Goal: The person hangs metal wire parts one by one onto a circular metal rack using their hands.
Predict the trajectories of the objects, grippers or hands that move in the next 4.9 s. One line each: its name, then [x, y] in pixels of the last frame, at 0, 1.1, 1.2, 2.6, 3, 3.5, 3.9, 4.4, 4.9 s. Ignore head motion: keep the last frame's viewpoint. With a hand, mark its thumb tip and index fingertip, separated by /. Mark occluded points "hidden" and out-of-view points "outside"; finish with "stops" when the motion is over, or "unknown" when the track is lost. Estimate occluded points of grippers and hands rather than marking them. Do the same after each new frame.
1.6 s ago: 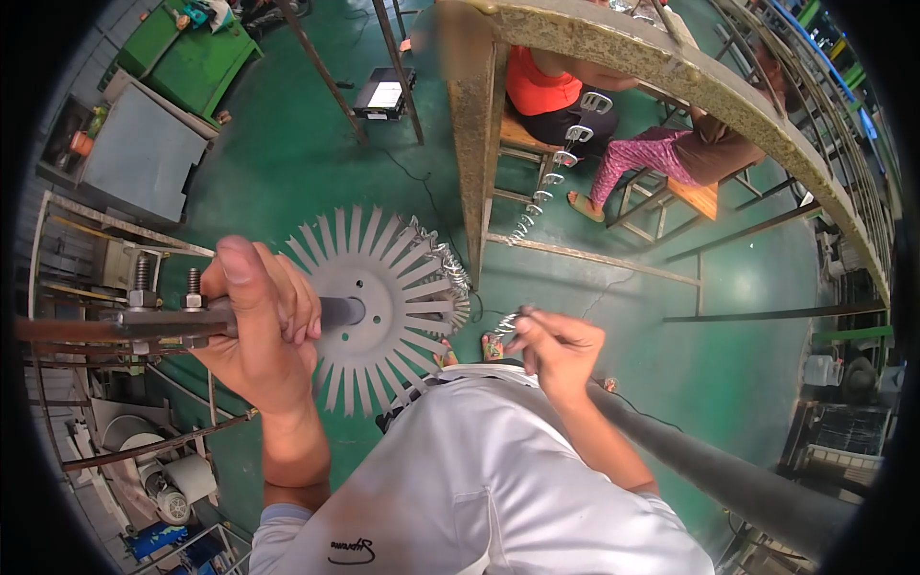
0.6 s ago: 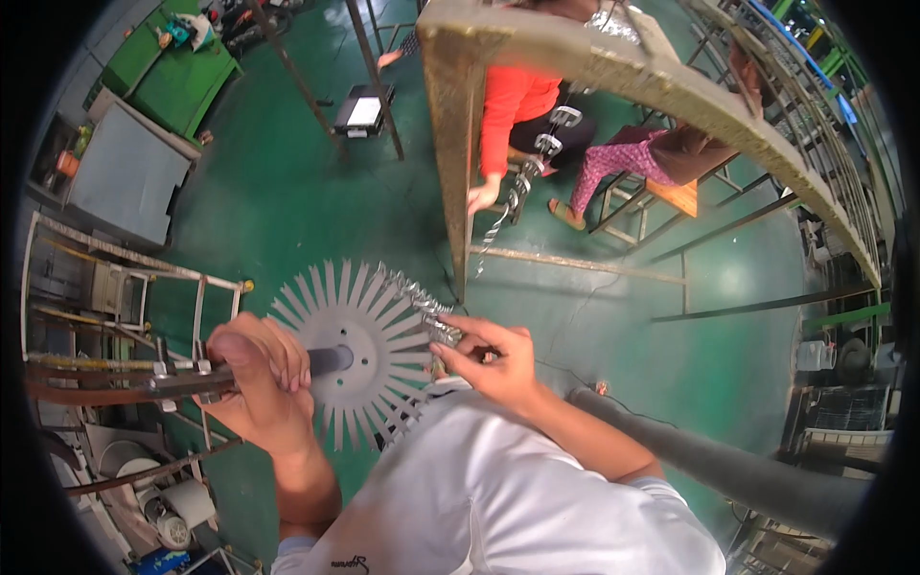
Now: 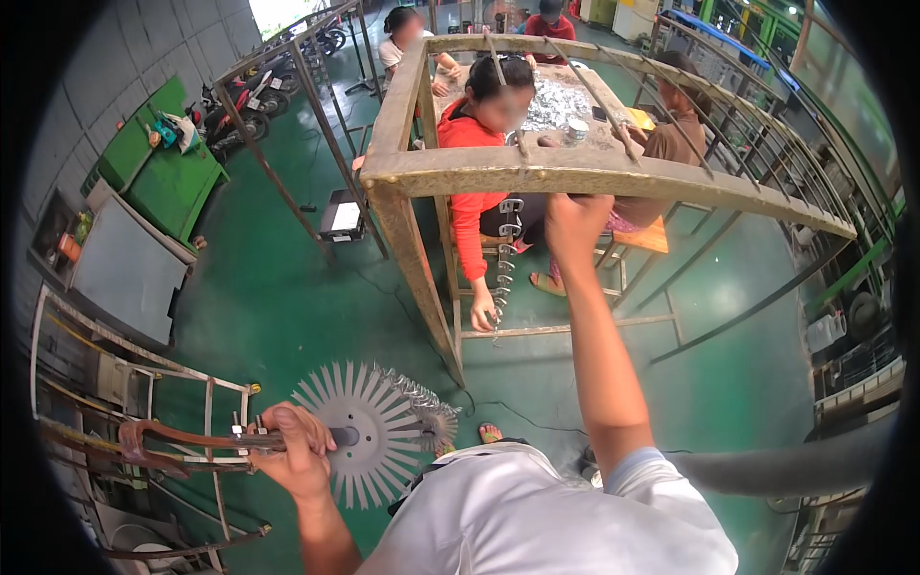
circular spoked metal rack with hook handle: [351, 436] [237, 391] [235, 378] [204, 283] [233, 367] outside outside outside [838, 495]
left hand: [274, 409]/[300, 442] [201, 365]/[217, 391] [194, 351]/[207, 378] [199, 256]/[197, 273] [227, 338]/[221, 348] outside/[389, 566] outside outside [847, 480]/[837, 489]
right hand: [547, 163]/[548, 148] [522, 423]/[524, 426] [496, 428]/[500, 432] [341, 480]/[336, 487] [334, 519]/[335, 522] outside outside outside outside

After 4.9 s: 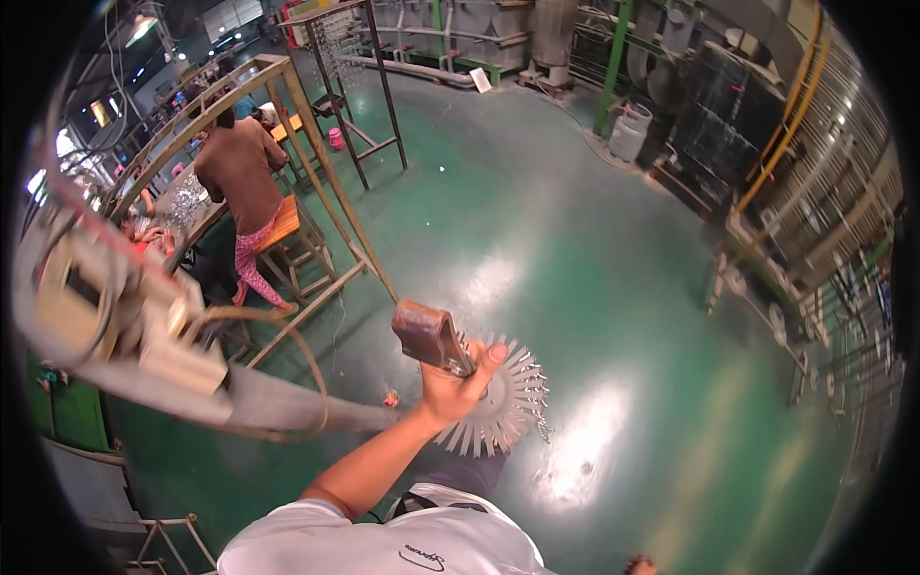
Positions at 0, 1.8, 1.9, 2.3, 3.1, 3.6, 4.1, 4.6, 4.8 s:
circular spoked metal rack with hook handle: [482, 392] hidden [420, 34] [402, 34] [396, 20] [395, 16] [394, 14] [389, 12] [387, 10]
wire string of metal parts: hidden hidden hidden hidden [356, 13] [353, 13] [363, 27] [379, 36] [384, 37]

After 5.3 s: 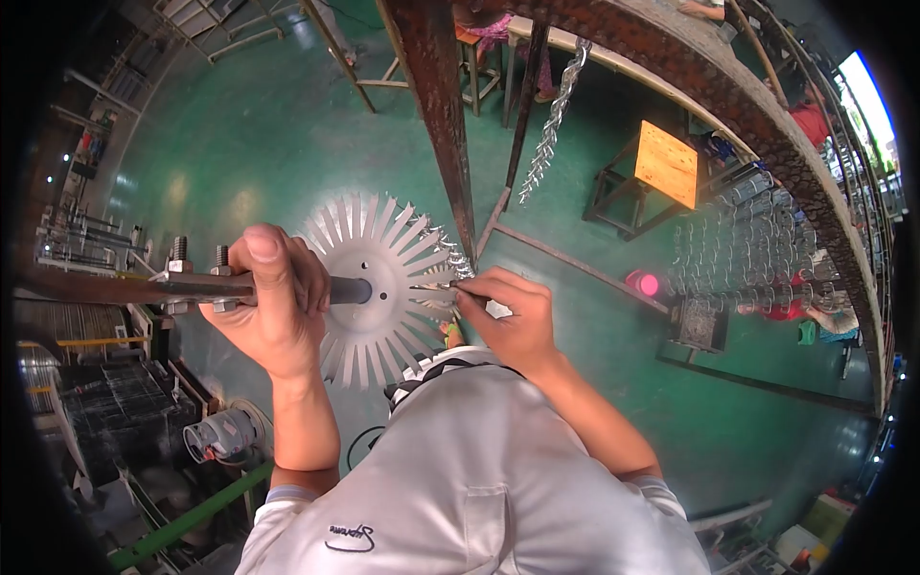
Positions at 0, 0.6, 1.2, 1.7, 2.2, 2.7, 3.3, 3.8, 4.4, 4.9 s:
circular spoked metal rack with hook handle: [361, 290] [350, 295] [394, 299] [384, 305] [349, 308] [338, 315] [378, 310] [374, 322] stops
left hand: [250, 227]/[286, 287] [243, 219]/[279, 284] [259, 235]/[299, 293] [239, 250]/[276, 297] [179, 288]/[230, 331] [180, 291]/[223, 333] [242, 280]/[276, 317] [242, 288]/[279, 326] stops
right hand: [463, 298]/[462, 286] [453, 296]/[453, 283] [468, 291]/[467, 276] [553, 226]/[552, 218] [564, 295]/[564, 290] [572, 347]/[575, 339] [627, 217]/[630, 202] [651, 17]/[648, 7] outside [668, 107]/[670, 98]

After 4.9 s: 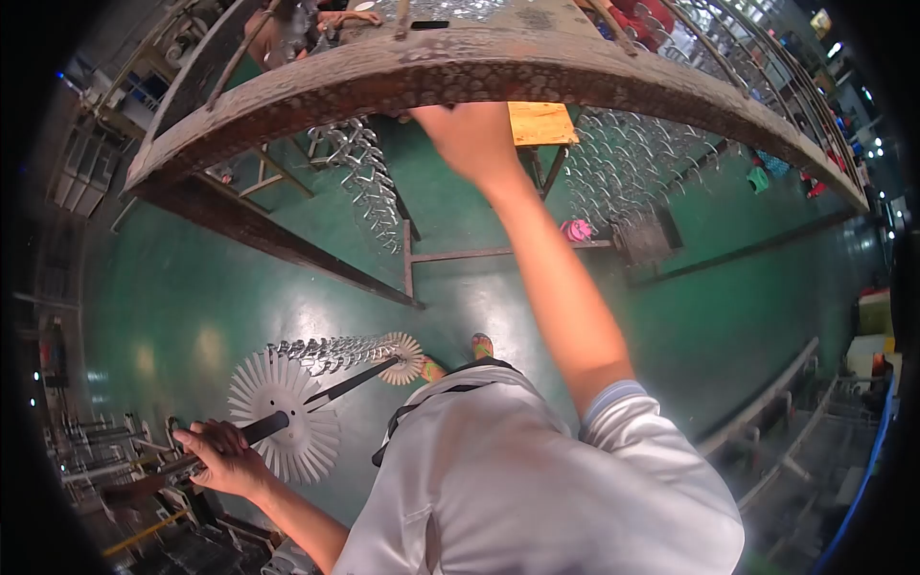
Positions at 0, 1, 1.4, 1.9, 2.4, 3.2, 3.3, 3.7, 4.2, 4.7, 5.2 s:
circular spoked metal rack with hook handle: [280, 420] [296, 443] [310, 445] [317, 466] [312, 463] [305, 470] [302, 468] [300, 470] [317, 454] [312, 435] [313, 438]
wire string of metal parts: hidden hidden [733, 119] [698, 116] [620, 230] [439, 394] [422, 393] [404, 398] hidden hidden hidden
left hand: [178, 433]/[214, 454] [175, 445]/[221, 470] [164, 464]/[222, 488] [165, 468]/[235, 498] [157, 476]/[235, 502] [148, 489]/[232, 509] [150, 491]/[234, 509] [168, 486]/[243, 509] [152, 493]/[224, 513] [123, 488]/[193, 511] [133, 473]/[195, 498]
right hand: [397, 98]/[402, 86] [771, 41]/[770, 34] outside [732, 6]/outside [684, 174]/[687, 164] [454, 402]/[452, 393] [446, 401]/[441, 393] [426, 407]/[419, 400] [488, 316]/[486, 302] [551, 297]/[549, 287] [604, 221]/[605, 210]

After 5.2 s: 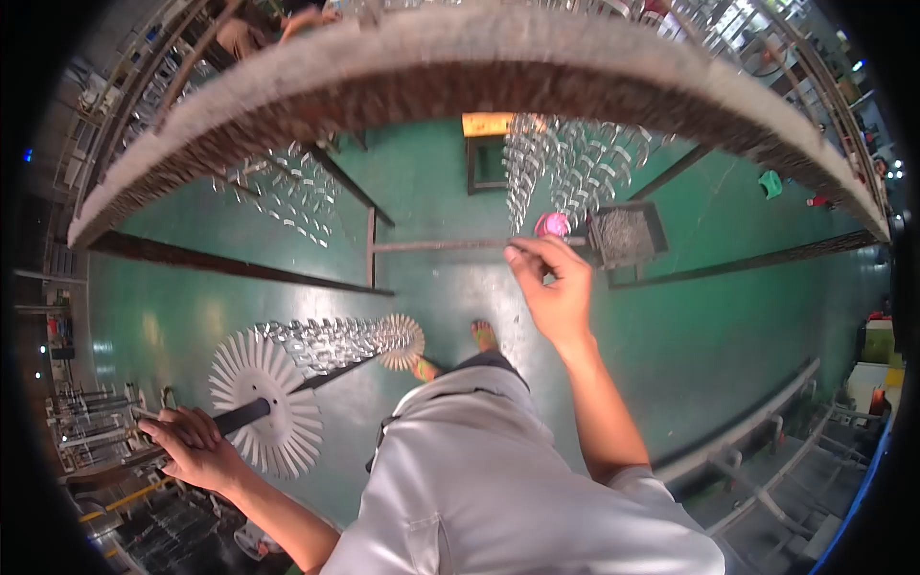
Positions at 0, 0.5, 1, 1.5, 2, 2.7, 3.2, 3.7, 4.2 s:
circular spoked metal rack with hook handle: [263, 407] [252, 415] [249, 424] [241, 426] [246, 417] [220, 443] [220, 448] [229, 440] [236, 444]
wire string of metal parts: hidden hidden hidden [564, 129] [497, 232] [391, 375] [350, 371] hidden hidden
left hand: [143, 423]/[182, 442] [156, 409]/[192, 434] [172, 417]/[195, 436] [180, 415]/[202, 432] [182, 411]/[187, 427] [160, 429]/[191, 443] [155, 431]/[190, 449] [153, 428]/[190, 444] [154, 425]/[193, 441]
right hand: [514, 251]/[518, 240] [679, 146]/[684, 134] outside outside [547, 163]/[554, 152] [411, 365]/[412, 353] [363, 376]/[355, 366] [377, 363]/[370, 344] outside

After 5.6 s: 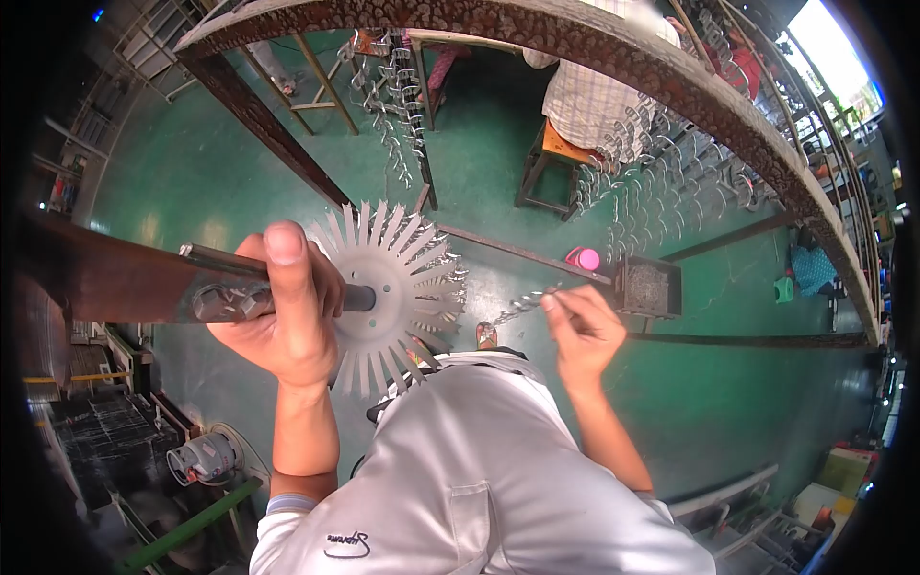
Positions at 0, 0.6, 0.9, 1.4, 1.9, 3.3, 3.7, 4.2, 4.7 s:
circular spoked metal rack with hook handle: [367, 299] [360, 298] [366, 299] [363, 313] [341, 310] [322, 323] [310, 330] [317, 327] [352, 332]
wire string of metal parts: [523, 303] [458, 296] hidden hidden hidden hidden hidden hidden hidden
wire string of metal parts: hidden hidden hidden hidden [690, 174] [444, 311] [436, 315] [443, 311] hidden
left hand: [271, 226]/[299, 293] [269, 227]/[296, 292] [262, 230]/[290, 285] [242, 236]/[276, 291] [247, 232]/[274, 290] [264, 229]/[284, 290] [268, 232]/[284, 284] [274, 237]/[289, 293] [272, 235]/[293, 292]
right hand: [544, 301]/[552, 292] [467, 307]/[467, 291] [506, 284]/[509, 267] [751, 67]/[747, 63] [759, 98]/[762, 102] [456, 321]/[453, 310] [451, 320]/[450, 308] [454, 324]/[454, 306] [755, 97]/[757, 94]

